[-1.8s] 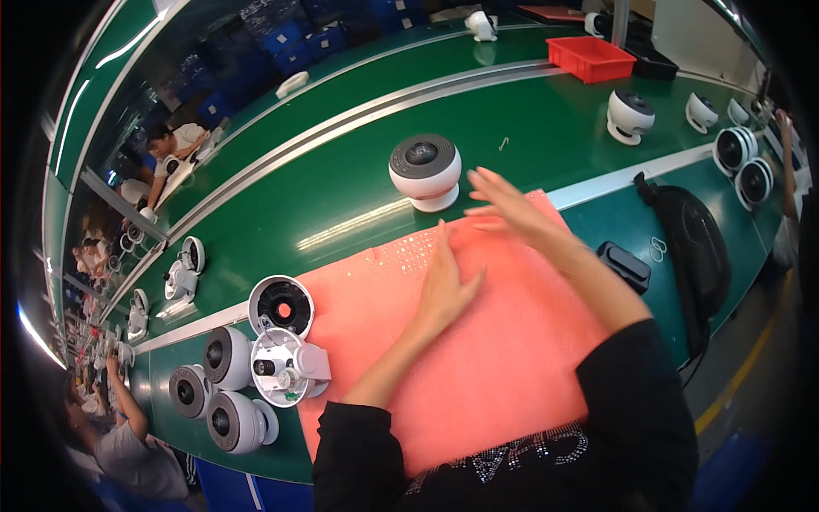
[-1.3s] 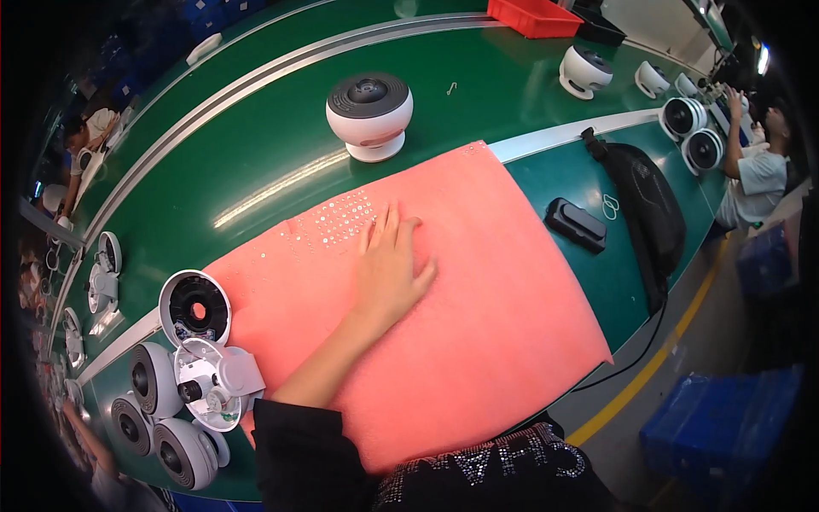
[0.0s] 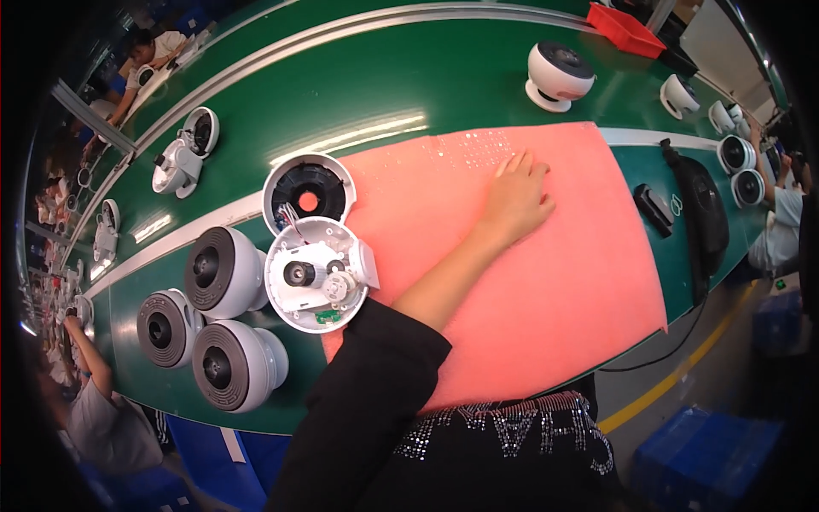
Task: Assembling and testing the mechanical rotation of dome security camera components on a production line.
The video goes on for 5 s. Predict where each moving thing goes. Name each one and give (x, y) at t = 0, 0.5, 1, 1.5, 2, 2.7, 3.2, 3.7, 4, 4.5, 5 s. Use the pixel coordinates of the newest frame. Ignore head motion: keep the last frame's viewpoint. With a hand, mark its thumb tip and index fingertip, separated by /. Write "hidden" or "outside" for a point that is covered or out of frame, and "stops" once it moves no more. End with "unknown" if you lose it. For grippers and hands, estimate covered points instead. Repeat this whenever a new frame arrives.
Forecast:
white dome camera with black face: (315, 253) (315, 253) (315, 253) (317, 253) (340, 246) (556, 292) (548, 275) (549, 297) (541, 297) (535, 299) (525, 298)
left hand: (548, 197)/(543, 169) (550, 196)/(545, 168) (564, 213)/(524, 153) (304, 296)/(272, 311) (273, 289)/(289, 267) (582, 252)/(567, 246) (532, 329)/(475, 284) (560, 355)/(515, 330) (541, 350)/(485, 339) (529, 338)/(464, 351) (517, 339)/(452, 351)
right hand: (613, 416)/(602, 423) (598, 404)/(587, 411) (789, 312)/(785, 303) (442, 176)/(424, 170) (471, 169)/(447, 163) (615, 286)/(582, 247) (580, 211)/(546, 217) (591, 281)/(561, 244) (569, 276)/(568, 252) (544, 254)/(559, 240) (571, 335)/(528, 288)

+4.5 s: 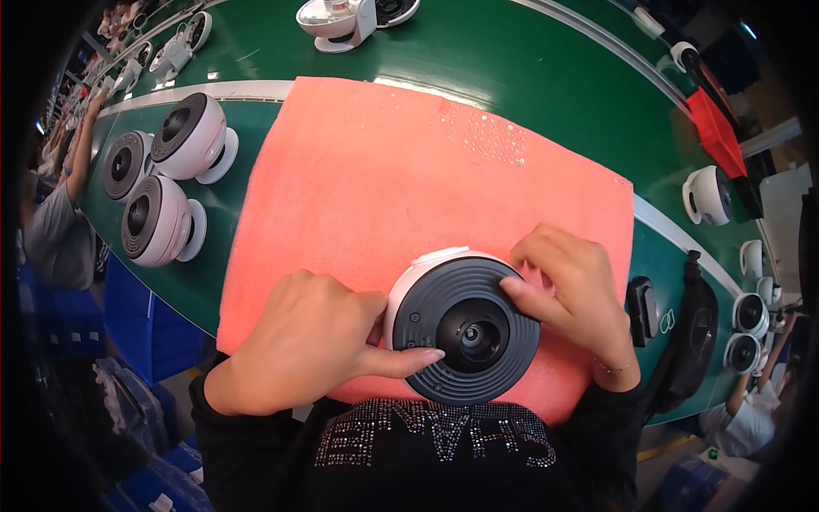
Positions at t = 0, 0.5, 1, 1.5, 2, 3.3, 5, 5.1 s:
white dome camera with black face: (463, 326) (443, 319) (464, 246) (483, 106) (485, 63) (605, 111) (696, 182) (696, 182)
white dome camera with black face: (346, 20) (346, 20) (346, 20) (346, 20) (346, 20) (455, 28) (471, 291) (472, 295)
left hand: (428, 365)/(357, 335) (416, 357)/(346, 328) (461, 330)/(449, 193) (437, 64)/(479, 73) (440, 10)/(483, 29) (416, 29)/(403, 31) (513, 272)/(504, 278) (512, 279)/(505, 278)
right hand: (499, 286)/(526, 281) (470, 393)/(450, 315) (475, 313)/(509, 182) (516, 172)/(581, 88) (498, 90)/(556, 44) (635, 112)/(629, 122) (552, 312)/(556, 243) (546, 305)/(542, 249)

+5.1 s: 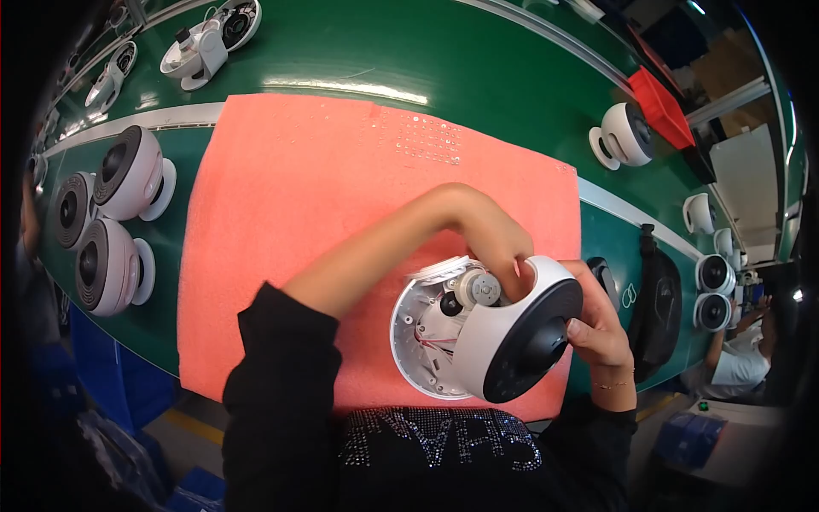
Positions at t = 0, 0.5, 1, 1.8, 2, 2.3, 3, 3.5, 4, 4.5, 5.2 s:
white dome camera with black face: (489, 329) (493, 344) (483, 333) (469, 323) (471, 323) (467, 321) (511, 167) (491, 18) (518, 62) (573, 87) (573, 87)
white dome camera with black face: (205, 49) (205, 49) (205, 49) (205, 49) (205, 49) (205, 49) (205, 49) (205, 49) (355, 32) (360, 24) (407, 178)
left hand: (515, 300)/(503, 298) (426, 414)/(445, 360) (433, 409)/(399, 339) (423, 360)/(355, 334) (414, 359)/(349, 330) (388, 348)/(333, 320) (380, 194)/(370, 89) outside/(397, 2) (347, 31)/(349, 44) (300, 18)/(307, 41) (352, 63)/(377, 65)
right hand: (562, 328)/(546, 267) (555, 370)/(546, 297) (524, 378)/(536, 309) (499, 323)/(523, 282) (485, 373)/(473, 322) (483, 326)/(487, 253) (451, 158)/(486, 67) (410, 79)/(500, 27) (511, 73)/(506, 92) (423, 126)/(417, 76) (538, 371)/(562, 367)

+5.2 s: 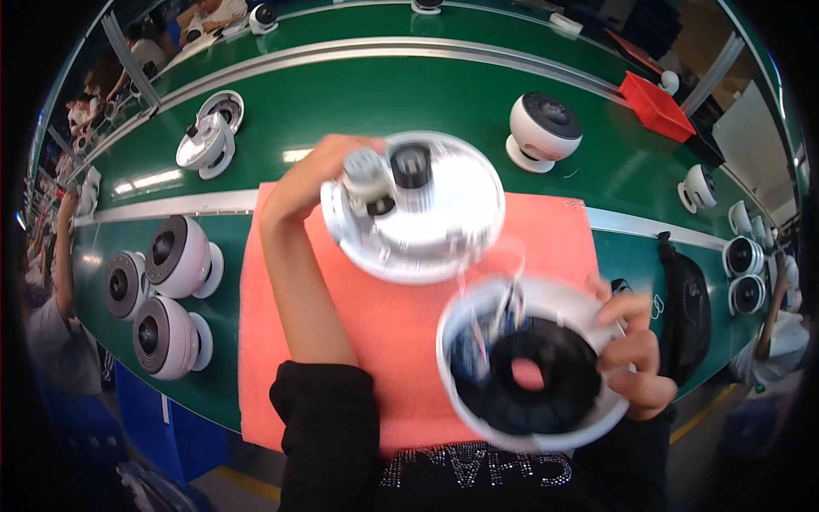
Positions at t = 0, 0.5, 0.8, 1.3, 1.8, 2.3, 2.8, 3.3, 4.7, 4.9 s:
white dome camera with black face: (442, 250) (483, 363) (487, 370) (467, 372) (459, 370) (443, 372) (429, 367) (405, 304) (461, 131) (461, 138)
white dome camera with black face: (209, 137) (209, 137) (209, 137) (209, 137) (209, 137) (209, 137) (209, 137) (209, 137) (328, 128) (339, 122)
left hand: (377, 159)/(395, 155) (492, 306)/(479, 305) (400, 411)/(411, 381) (419, 417)/(407, 377) (417, 401)/(367, 382) (405, 402)/(354, 384) (382, 388)/(337, 373) (397, 369)/(371, 262) (321, 140)/(311, 144) (302, 128)/(306, 133)
right hand: (576, 383)/(593, 374) (535, 352)/(519, 305) (538, 371)/(530, 321) (506, 381)/(511, 335) (489, 326)/(517, 335) (468, 407)/(440, 368) (442, 379)/(429, 305) (397, 360)/(436, 260) (491, 127)/(485, 132) (485, 140)/(489, 141)

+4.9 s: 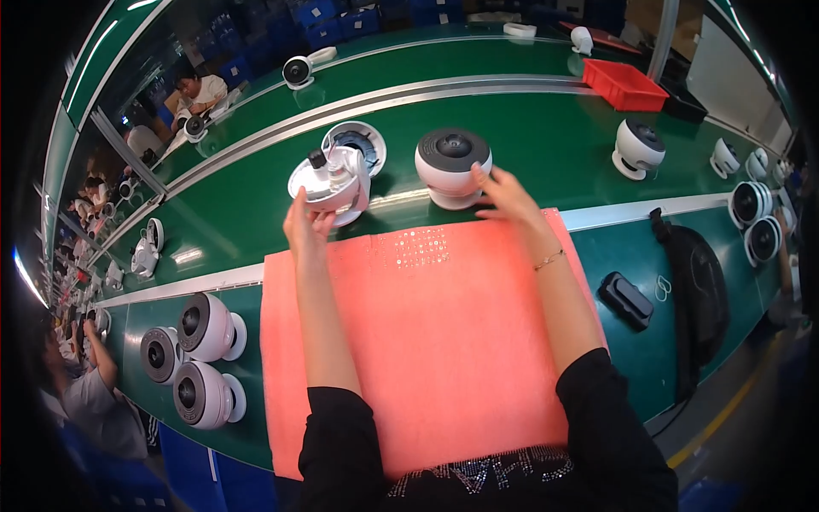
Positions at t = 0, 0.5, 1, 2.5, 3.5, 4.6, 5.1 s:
white dome camera with black face: (453, 166) (587, 158) stops
white dome camera with black face: (334, 175) (362, 205) (428, 398) (452, 392) (438, 394) (318, 189) (385, 188)
left hand: (301, 188)/(306, 190) (281, 178)/(312, 183) (458, 344)/(460, 347) (422, 430)/(380, 427) (407, 422)/(399, 394) (277, 192)/(317, 183) (374, 263)/(370, 254)
right hand: (475, 165)/(480, 163) (489, 241)/(463, 232) (545, 403)/(538, 367) (459, 351)/(495, 341) (431, 364)/(427, 344) (324, 217)/(364, 155) (357, 217)/(373, 212)

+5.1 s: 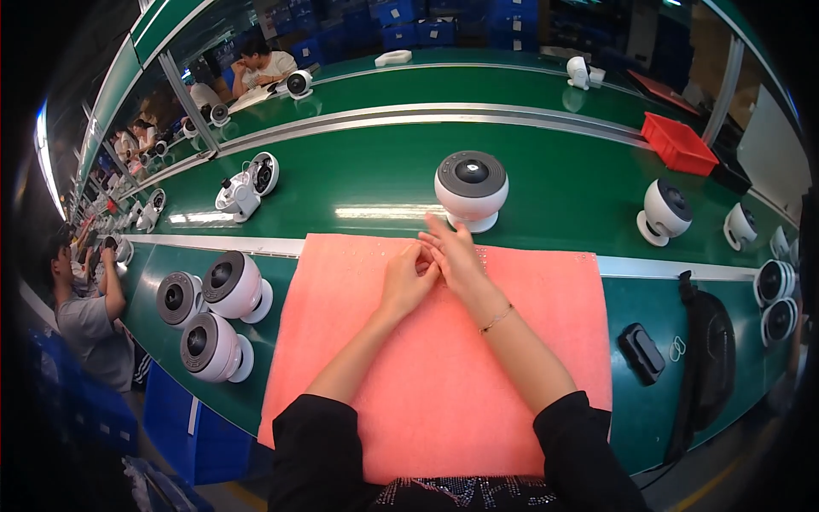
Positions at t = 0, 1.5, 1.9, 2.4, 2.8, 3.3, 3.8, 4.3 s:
white dome camera with black face: (215, 348) (215, 348) (206, 341) (267, 339) (397, 361) (388, 404) (376, 413) (373, 406)
left hand: (436, 263)/(434, 254) (399, 271)/(397, 251) (208, 348)/(149, 348) (271, 379)/(175, 329) (365, 406)/(259, 346) (309, 469)/(294, 421) (295, 463)/(289, 438) (300, 416)/(293, 382)
right hand: (432, 215)/(444, 213) (398, 249)/(394, 246) (379, 249)/(378, 249) (292, 361)/(276, 264) (350, 425)/(299, 318) (343, 454)/(286, 458) (371, 462)/(343, 420) (320, 397)/(332, 342)

